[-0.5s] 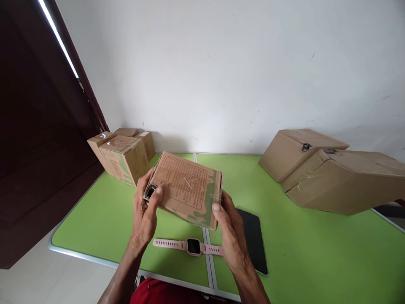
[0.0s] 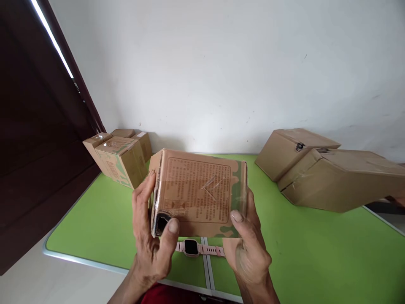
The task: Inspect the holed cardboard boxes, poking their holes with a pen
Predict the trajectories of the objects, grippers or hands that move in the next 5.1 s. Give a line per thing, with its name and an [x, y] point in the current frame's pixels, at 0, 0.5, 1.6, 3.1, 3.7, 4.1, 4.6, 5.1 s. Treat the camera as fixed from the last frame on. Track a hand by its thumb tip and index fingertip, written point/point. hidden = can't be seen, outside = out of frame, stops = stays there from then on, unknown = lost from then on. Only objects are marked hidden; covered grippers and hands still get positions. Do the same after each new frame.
printed cardboard box with corner hole: [199, 194] [196, 193] [204, 212] [206, 214] [183, 192] [159, 181] [172, 192] [175, 195]
gray pen with black clip: [211, 218] [211, 218] [211, 218] [211, 218] [211, 218] [211, 218] [208, 204] [251, 165]
left hand: [172, 215]/[154, 175] [174, 184]/[170, 165] [180, 181]/[183, 163] [194, 187]/[186, 168] [169, 170]/[167, 159] [146, 165]/[142, 162] [154, 172]/[154, 162] [156, 175]/[155, 164]
right hand: [233, 205]/[233, 175] [223, 212]/[225, 196] [204, 178]/[223, 161] [189, 176]/[202, 170] [192, 191]/[187, 182] [216, 183]/[210, 181] [195, 196]/[196, 192] [235, 166]/[235, 171]

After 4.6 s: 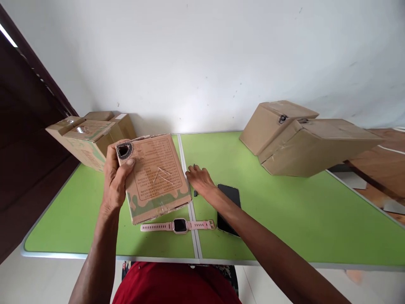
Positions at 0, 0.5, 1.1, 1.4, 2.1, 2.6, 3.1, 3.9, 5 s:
printed cardboard box with corner hole: [155, 177] [158, 181] [157, 186] [155, 190] [153, 191] [153, 192] [151, 192] [155, 185] [154, 182]
gray pen with black clip: [195, 184] [240, 140] [186, 158] [180, 165] [176, 166] [189, 163] [189, 162] hidden [195, 171]
left hand: [132, 158]/[131, 147] [135, 162]/[133, 149] [140, 168]/[135, 150] [142, 175]/[134, 152] [140, 176]/[132, 154] [139, 175]/[132, 156] [136, 175]/[132, 156] [135, 172]/[131, 155] [126, 168]/[127, 154]
right hand: [183, 177]/[184, 173] [221, 142]/[221, 148] [158, 154]/[149, 155] [149, 164]/[143, 165] [144, 166]/[139, 172] [155, 163]/[154, 168] [154, 160]/[154, 164] [191, 168]/[188, 167] unknown

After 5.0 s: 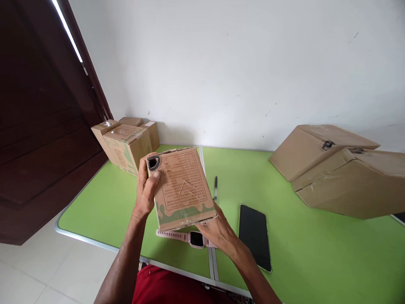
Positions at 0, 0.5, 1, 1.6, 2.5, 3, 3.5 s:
printed cardboard box with corner hole: [182, 188] [191, 194] [179, 186] [189, 191] [203, 187] [184, 158] [259, 141]
left hand: [159, 170]/[159, 158] [167, 172]/[166, 162] [152, 170]/[152, 163] [160, 177]/[157, 165] [177, 183]/[171, 152] unknown

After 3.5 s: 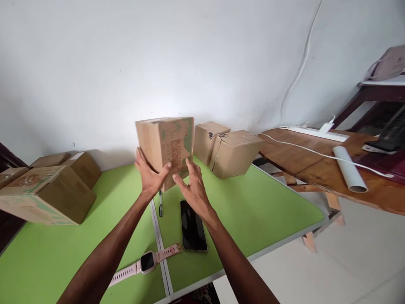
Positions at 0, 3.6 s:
printed cardboard box with corner hole: [166, 150] [155, 151]
taped coconut-print cardboard box: [47, 196] [68, 197]
left hand: [171, 163]/[138, 148] [45, 207]/[50, 205]
right hand: [172, 175]/[184, 157] [84, 165]/[80, 171]

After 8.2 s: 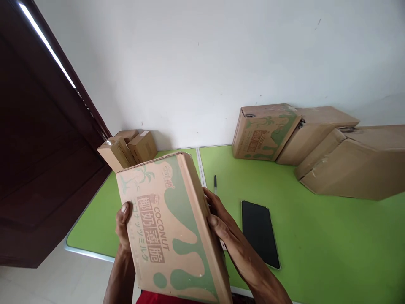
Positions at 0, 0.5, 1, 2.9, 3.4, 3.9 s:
taped coconut-print cardboard box: [172, 230] [180, 230] [193, 226] [193, 212] [195, 217] [193, 215]
left hand: [129, 203]/[136, 202] [138, 199]/[148, 201] [147, 193]/[149, 180] [157, 192]/[156, 179] [163, 195]/[162, 182] [160, 197]/[161, 189]
right hand: [209, 211]/[202, 187] [214, 229]/[205, 189] [226, 211]/[206, 212] unknown

